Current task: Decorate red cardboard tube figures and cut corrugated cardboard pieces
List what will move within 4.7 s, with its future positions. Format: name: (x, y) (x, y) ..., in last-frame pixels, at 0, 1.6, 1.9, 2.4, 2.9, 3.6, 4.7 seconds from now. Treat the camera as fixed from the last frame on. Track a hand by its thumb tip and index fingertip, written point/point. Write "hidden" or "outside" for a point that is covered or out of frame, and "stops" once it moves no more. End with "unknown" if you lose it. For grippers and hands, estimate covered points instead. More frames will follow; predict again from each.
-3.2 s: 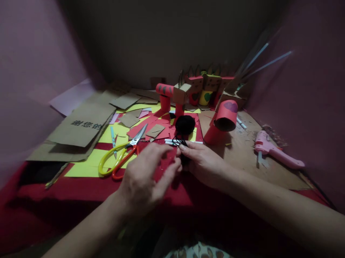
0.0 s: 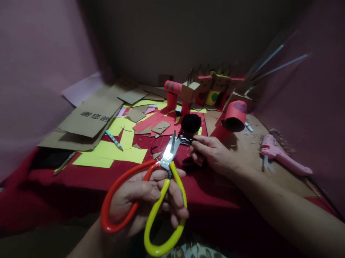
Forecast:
scissors with red and yellow handles: (163, 169) (126, 137) (120, 138) stops
bundle of black yarn strands: (187, 141) (189, 149) (190, 153) (184, 150) (182, 148) (189, 147) (194, 146)
left hand: (163, 195)/(184, 179) (133, 138)/(141, 135) (196, 171)/(191, 133) (181, 153)/(186, 147) (172, 150)/(174, 143) (191, 150)/(196, 144) (195, 140)/(200, 143)
right hand: (189, 141)/(192, 152) (198, 147)/(202, 159) (198, 148)/(200, 164) (193, 147)/(191, 155) (189, 152)/(192, 154) (192, 148)/(193, 152) (198, 137)/(202, 140)

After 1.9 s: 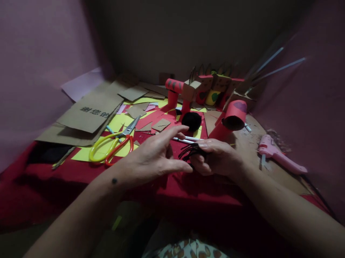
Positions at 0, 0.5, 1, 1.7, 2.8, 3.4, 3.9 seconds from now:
bundle of black yarn strands: (191, 149) (185, 147) (182, 145) (190, 144) (195, 142) (202, 145) (221, 125)
left hand: (197, 166)/(192, 130) (182, 150)/(187, 144) (172, 147)/(175, 140) (192, 147)/(197, 141) (196, 137)/(201, 140) (204, 139)/(203, 143) (225, 121)/(221, 128)
right hand: (199, 145)/(201, 160) (194, 143)/(192, 152) (190, 149)/(192, 151) (193, 145)/(194, 149) (199, 134)/(202, 138) (205, 134)/(208, 138) (277, 152)/(275, 141)

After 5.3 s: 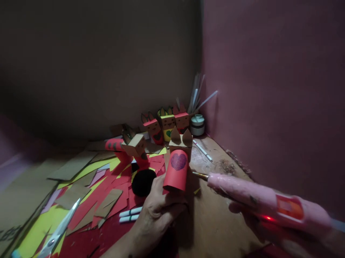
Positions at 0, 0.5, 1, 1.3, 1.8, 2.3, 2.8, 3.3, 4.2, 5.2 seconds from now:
pink hot glue gun: hidden hidden (242, 197) (238, 199) (241, 201) (260, 203) (242, 183) (250, 192) stops
bundle of black yarn strands: hidden hidden (184, 206) (184, 207) (184, 207) (177, 208) (157, 212) (175, 229) (183, 240) (174, 199)
left hand: (181, 204)/(188, 204) (182, 204)/(189, 202) (183, 204)/(189, 202) (183, 204)/(189, 203) (182, 204)/(188, 204) (173, 204)/(182, 203) (154, 199)/(162, 198) (170, 219)/(179, 219) (178, 226)/(183, 233) (169, 188)/(170, 192)

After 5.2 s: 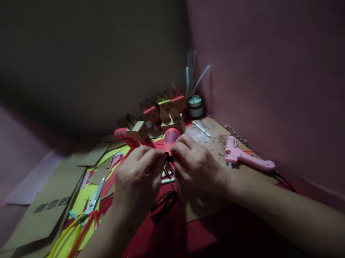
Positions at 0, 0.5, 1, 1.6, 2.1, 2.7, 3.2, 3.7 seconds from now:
left hand: (163, 155)/(165, 159) (162, 155)/(165, 160) (166, 161)/(168, 161) (163, 160)/(167, 158) (166, 159)/(169, 158) (155, 166)/(157, 158) (158, 173)/(162, 170) (116, 147)/(111, 137)
right hand: (175, 155)/(171, 157) (175, 156)/(170, 157) (174, 155)/(170, 157) (173, 156)/(170, 158) (172, 154)/(170, 157) (175, 154)/(172, 156) (178, 156)/(174, 158) (186, 162)/(176, 150)

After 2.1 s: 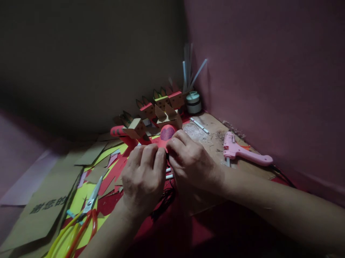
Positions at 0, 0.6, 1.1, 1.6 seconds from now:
left hand: (163, 156)/(166, 155) (151, 163)/(153, 155) (155, 170)/(159, 167) (112, 145)/(107, 135)
right hand: (169, 151)/(167, 154) (172, 151)/(169, 153) (175, 152)/(171, 154) (183, 159)/(173, 147)

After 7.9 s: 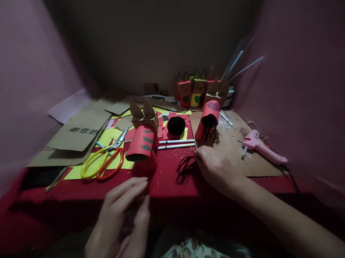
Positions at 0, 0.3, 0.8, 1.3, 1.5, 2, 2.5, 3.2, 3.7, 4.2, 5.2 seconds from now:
bundle of black yarn strands: (187, 166) (187, 176) (189, 185) (188, 195) (184, 193) (176, 193) (159, 198) (132, 160) (135, 159) stops
left hand: (150, 201)/(154, 184) (182, 184)/(187, 161) (178, 191)/(187, 181) (180, 198)/(191, 192) (177, 196)/(186, 194) (172, 197)/(179, 197) (165, 201)/(166, 201) (123, 164)/(126, 159) (128, 161)/(133, 155) (133, 164)/(137, 156) (133, 158)/(134, 153)
right hand: (198, 158)/(194, 165) (195, 172)/(192, 176) (195, 186)/(199, 178) (187, 198)/(191, 182) (185, 196)/(189, 188) (175, 198)/(180, 192) (160, 206)/(164, 198) (146, 155)/(143, 158) stops

